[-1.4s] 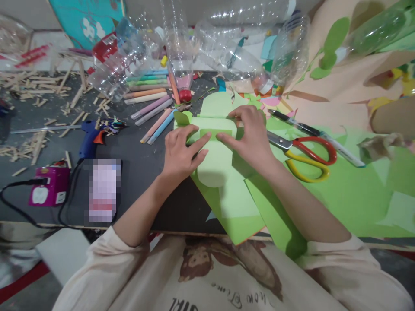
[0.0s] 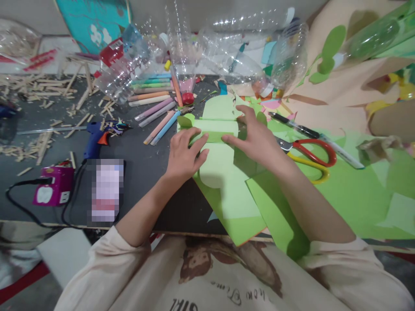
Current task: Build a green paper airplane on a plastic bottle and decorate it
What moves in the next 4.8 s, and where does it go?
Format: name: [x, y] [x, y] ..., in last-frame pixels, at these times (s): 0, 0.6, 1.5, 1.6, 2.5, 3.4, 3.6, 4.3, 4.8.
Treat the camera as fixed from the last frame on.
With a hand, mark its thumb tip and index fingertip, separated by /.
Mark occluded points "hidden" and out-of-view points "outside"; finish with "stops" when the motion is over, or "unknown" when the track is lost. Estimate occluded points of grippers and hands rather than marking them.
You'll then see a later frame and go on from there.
green paper and plastic bottle airplane: [218, 132] [218, 130] [219, 131] [219, 131] [219, 132] [219, 132] [218, 134] [223, 120] [223, 112]
light blue marker: [166, 128] [166, 128] [166, 128] [166, 128] [166, 128] [166, 128] [166, 128] [172, 125] [138, 105]
left hand: [205, 150]/[208, 136] [208, 153]/[212, 132] [205, 151]/[210, 134] [203, 151]/[208, 136] [207, 152]/[215, 140] [209, 155]/[216, 141] [207, 154]/[214, 141] [170, 135]/[170, 126] [141, 119]/[147, 112]
right hand: [219, 136]/[232, 109] [221, 129]/[229, 113] [222, 129]/[231, 111] [223, 128]/[230, 111] [213, 137]/[231, 106] [219, 140]/[231, 107] [232, 147]/[233, 113] [246, 129]/[238, 105] [258, 121]/[251, 116]

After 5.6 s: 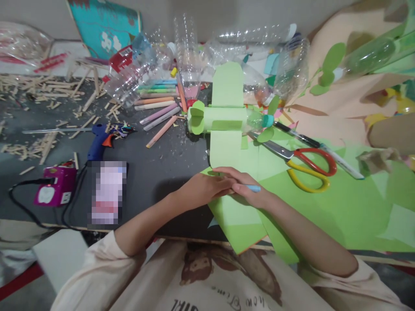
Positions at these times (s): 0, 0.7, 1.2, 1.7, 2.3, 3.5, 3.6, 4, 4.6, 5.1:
green paper and plastic bottle airplane: [227, 119] [227, 119] [227, 120] [228, 131] [228, 135] stops
light blue marker: [244, 186] [260, 168] [262, 166] [255, 167] [238, 163] [235, 164] [236, 163] [240, 163] [249, 163] [257, 164]
left hand: [231, 189]/[230, 188] [176, 143]/[186, 139] [205, 160]/[216, 154] [210, 164]/[213, 147] [213, 166]/[211, 154] stops
right hand: [231, 185]/[210, 173] [269, 163]/[245, 152] [268, 157]/[249, 140] [255, 158]/[239, 153] [222, 163]/[223, 162] [223, 163]/[223, 167] [223, 163]/[224, 167] [228, 162]/[230, 167] [235, 160]/[239, 167] [242, 160]/[246, 166]

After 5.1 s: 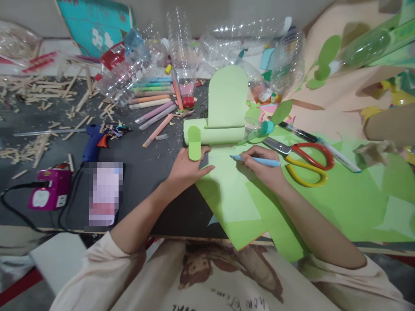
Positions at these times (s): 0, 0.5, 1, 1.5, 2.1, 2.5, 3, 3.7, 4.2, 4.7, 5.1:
light blue marker: [255, 161] [264, 161] [261, 162] [268, 161] [260, 164] [258, 167] [252, 174] [242, 185] [238, 189] [262, 175] [249, 159]
right hand: [240, 157]/[244, 163] [248, 156]/[251, 161] [244, 160]/[246, 160] [252, 153]/[251, 158] [245, 160]/[247, 165] [242, 163]/[244, 169] [237, 168]/[240, 175] [228, 178]/[230, 187] [225, 181]/[226, 190] [251, 167]/[240, 174] [235, 155]/[232, 154]

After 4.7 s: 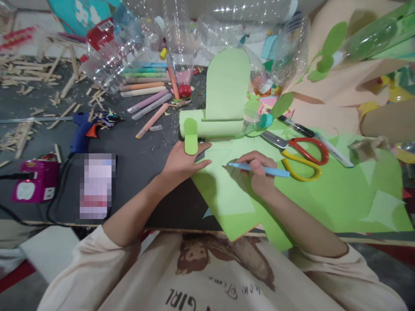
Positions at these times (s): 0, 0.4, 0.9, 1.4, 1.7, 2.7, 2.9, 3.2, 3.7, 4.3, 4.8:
light blue marker: [258, 168] [245, 153] [241, 152] [240, 153] [239, 153] [238, 159] [237, 162] [236, 165] [234, 172] [242, 150] [242, 152]
left hand: [207, 160]/[208, 145] [208, 160]/[209, 142] [210, 160]/[210, 138] stops
right hand: [247, 161]/[235, 168] [231, 148]/[228, 147] [227, 150]/[227, 148] [226, 151]/[225, 148] [226, 151]/[224, 149] [225, 157]/[222, 159] [224, 159]/[222, 163] [222, 163]/[220, 167] [219, 171]/[218, 175] [229, 149]/[227, 147] [229, 150]/[226, 150]

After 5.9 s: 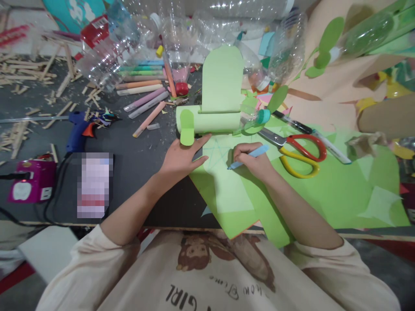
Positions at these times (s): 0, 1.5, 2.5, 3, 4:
light blue marker: [248, 157] [226, 156] [240, 165] [253, 172] [247, 141]
right hand: [237, 159]/[239, 166] [213, 154]/[209, 155] [225, 162]/[223, 168] [238, 169]/[237, 174] [233, 137]/[228, 140]

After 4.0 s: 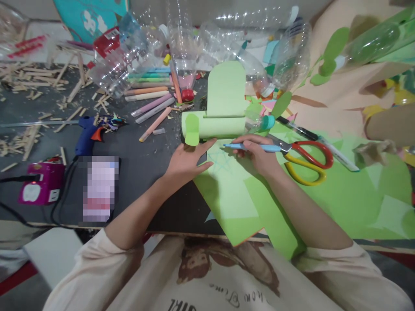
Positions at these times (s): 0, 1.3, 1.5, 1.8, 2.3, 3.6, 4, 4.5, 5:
light blue marker: [253, 147] [250, 150] [249, 150] [247, 150] stops
right hand: [239, 143]/[234, 145] [232, 148]/[234, 147] [230, 148]/[232, 148] [230, 148]/[232, 148] [228, 153]/[229, 153] [229, 154]/[229, 156] stops

